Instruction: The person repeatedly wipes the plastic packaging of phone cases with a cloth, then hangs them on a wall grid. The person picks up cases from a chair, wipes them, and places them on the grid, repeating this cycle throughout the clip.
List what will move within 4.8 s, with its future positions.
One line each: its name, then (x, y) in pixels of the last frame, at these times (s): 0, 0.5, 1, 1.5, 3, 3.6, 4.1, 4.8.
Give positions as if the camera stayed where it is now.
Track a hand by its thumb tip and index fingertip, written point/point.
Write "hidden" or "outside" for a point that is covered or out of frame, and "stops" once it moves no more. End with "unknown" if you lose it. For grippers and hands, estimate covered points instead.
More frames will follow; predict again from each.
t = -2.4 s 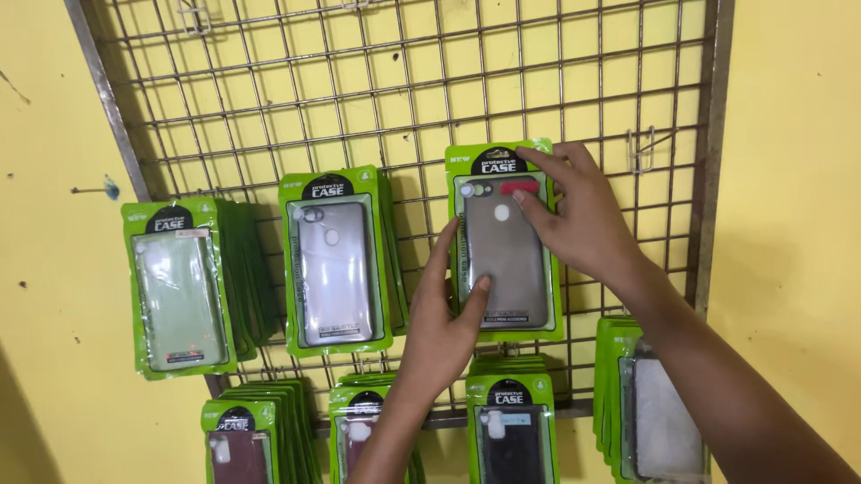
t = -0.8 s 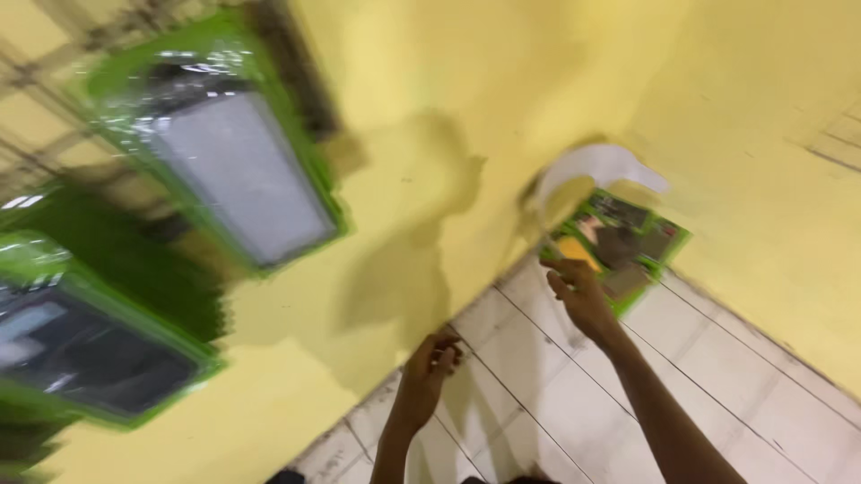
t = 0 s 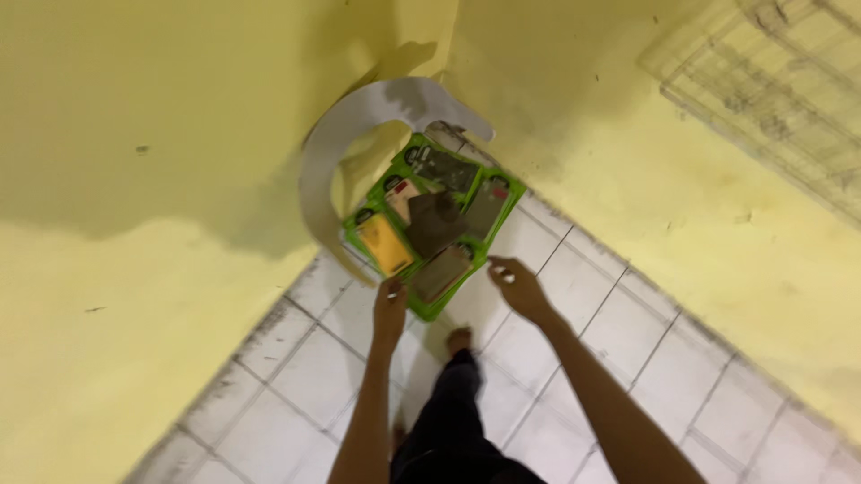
red-edged phone case in green packaging: (441, 276) (441, 276) (441, 276) (425, 256) (387, 129) (402, 165) (385, 179) (385, 260)
dark gray-brown wiping cloth: (435, 223) (423, 224) (433, 226) (497, 178) (511, 148) outside (406, 85) (459, 196)
left hand: (404, 285)/(399, 275) (422, 241)/(406, 229) (424, 266)/(412, 233) (429, 271)/(412, 257) (432, 121)/(343, 112) (405, 123)/(387, 92) (348, 150)/(345, 99) (347, 270)/(350, 237)
right hand: (491, 267)/(491, 254) (448, 207)/(455, 192) (445, 208)/(449, 205) (507, 137)/(491, 142) (502, 93)/(474, 97) (507, 21)/outside (417, 159)/(363, 129) (442, 181)/(460, 199)

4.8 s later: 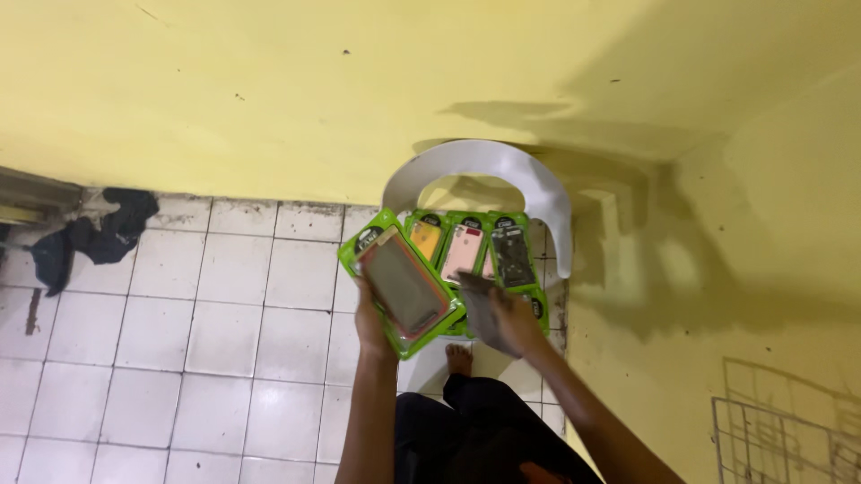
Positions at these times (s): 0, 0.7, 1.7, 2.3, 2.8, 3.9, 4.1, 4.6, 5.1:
red-edged phone case in green packaging: (401, 282) (412, 322) (193, 391) (47, 243) outside hidden hidden hidden hidden
dark gray-brown wiping cloth: (484, 315) (471, 274) (463, 286) stops
left hand: (359, 276)/(388, 256) (409, 325)/(400, 312) (161, 421)/(169, 390) (24, 317)/outside unknown
right hand: (489, 289)/(488, 311) (483, 276)/(488, 272) (208, 364)/(217, 370) (114, 227)/(123, 231) unknown

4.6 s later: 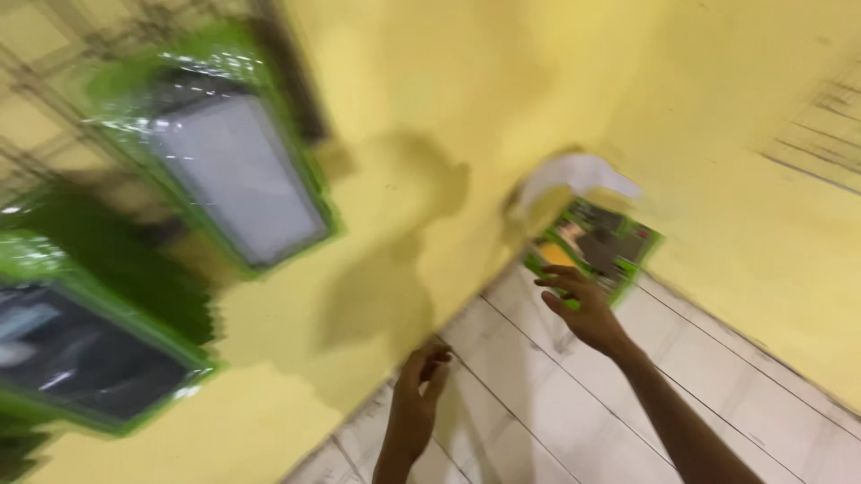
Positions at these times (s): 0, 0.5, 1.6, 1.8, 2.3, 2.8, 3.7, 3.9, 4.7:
camouflage phone case in green packaging: (600, 219) (600, 219) (590, 207) (591, 202) (588, 232) (600, 292) (659, 188) (653, 150) (698, 118)
dark gray-brown wiping cloth: (601, 250) (601, 250) (594, 228) (591, 229) (587, 213) (587, 237) (648, 126) (660, 79) (660, 42)
left hand: (444, 369)/(448, 351) (565, 342)/(566, 332) (586, 234)/(579, 235) (584, 241)/(577, 242) (591, 224)/(580, 231) (599, 281)/(590, 287) (634, 174)/(630, 168) (639, 140)/(631, 130) (666, 104)/(661, 96)
right hand: (544, 297)/(536, 282) (703, 348)/(698, 337) (605, 208)/(612, 193) (606, 204)/(611, 191) (602, 216)/(600, 218) (598, 232)/(595, 213) (676, 161)/(638, 119) (681, 116)/(653, 74) (677, 65)/(651, 50)

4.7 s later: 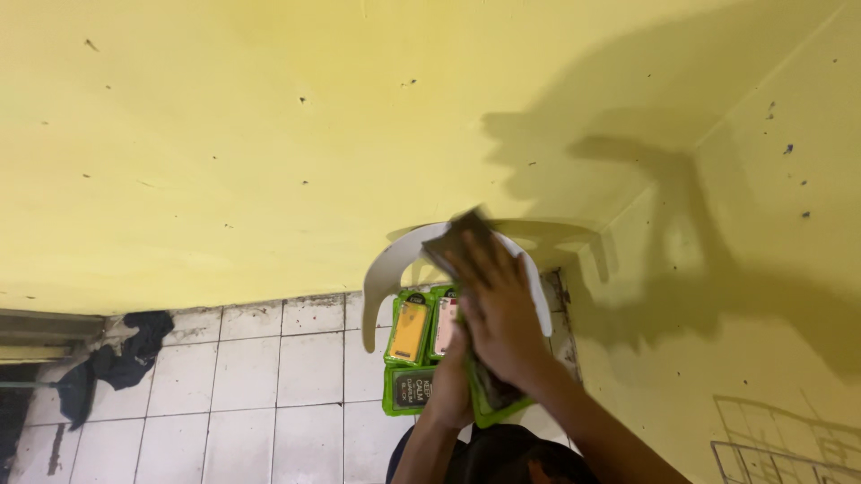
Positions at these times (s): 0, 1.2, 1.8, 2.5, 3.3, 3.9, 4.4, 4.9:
camouflage phone case in green packaging: (491, 356) (480, 344) (400, 305) (429, 360) (331, 460) outside (75, 469) outside
dark gray-brown wiping cloth: (467, 255) (487, 237) (435, 340) (496, 334) (465, 331) (465, 331) hidden hidden
left hand: (450, 320)/(487, 299) (458, 319)/(484, 282) (379, 299)/(362, 268) (424, 353)/(416, 350) (321, 458)/(317, 448) outside outside outside
right hand: (466, 295)/(454, 255) (474, 293)/(476, 234) (420, 366)/(423, 320) (495, 330)/(500, 327) (383, 381)/(384, 376) outside (64, 426)/(73, 431) outside

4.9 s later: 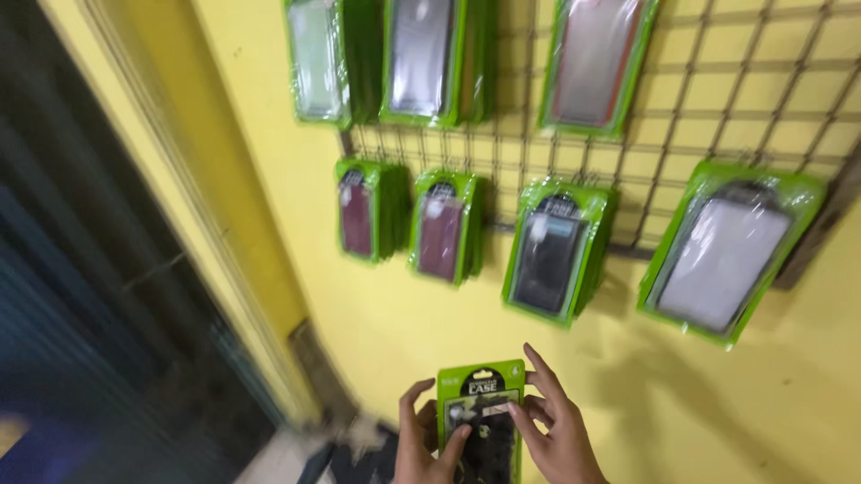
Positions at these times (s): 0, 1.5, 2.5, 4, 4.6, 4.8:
camouflage phone case in green packaging: (482, 430) (573, 112) (567, 113) hidden hidden hidden
left hand: (467, 427)/(431, 374) (571, 110)/(565, 46) (559, 132)/(534, 84) outside outside outside
right hand: (511, 407)/(521, 353) (603, 79)/(608, 34) (584, 114)/(613, 54) outside outside outside

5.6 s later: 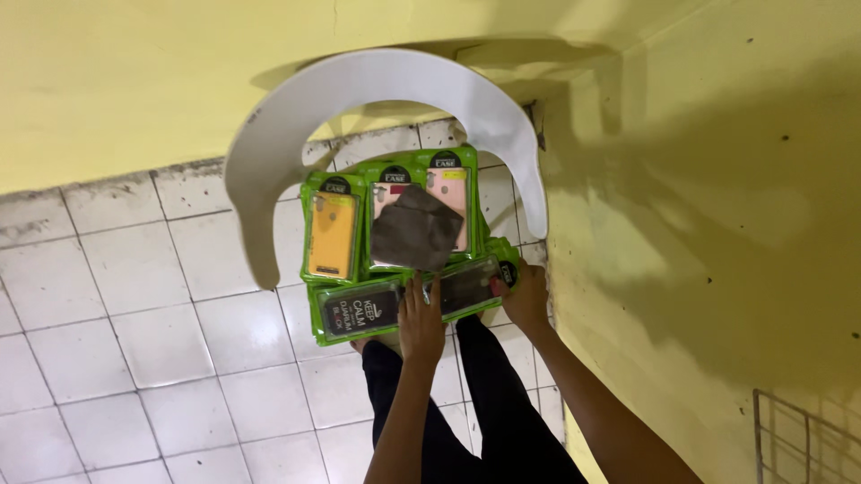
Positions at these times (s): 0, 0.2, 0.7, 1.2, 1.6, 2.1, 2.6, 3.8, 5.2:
smoky translucent phone case in green packaging: (470, 285) (472, 287) (471, 285) (475, 308) (405, 379) (379, 408) outside hidden hidden
dark gray-brown wiping cloth: (414, 230) (414, 230) (414, 230) (414, 230) (416, 235) (427, 248) (446, 359) (494, 452) outside
left hand: (443, 320)/(434, 274) (436, 310)/(434, 272) (434, 315)/(432, 271) (464, 334)/(421, 286) (390, 374)/(382, 352) (342, 428)/(360, 387) (401, 448)/(470, 392) unknown
right hand: (498, 284)/(518, 259) (503, 287)/(520, 265) (511, 279)/(522, 264) (509, 299)/(509, 290) (433, 242)/(450, 207) (441, 266)/(447, 244) outside unknown

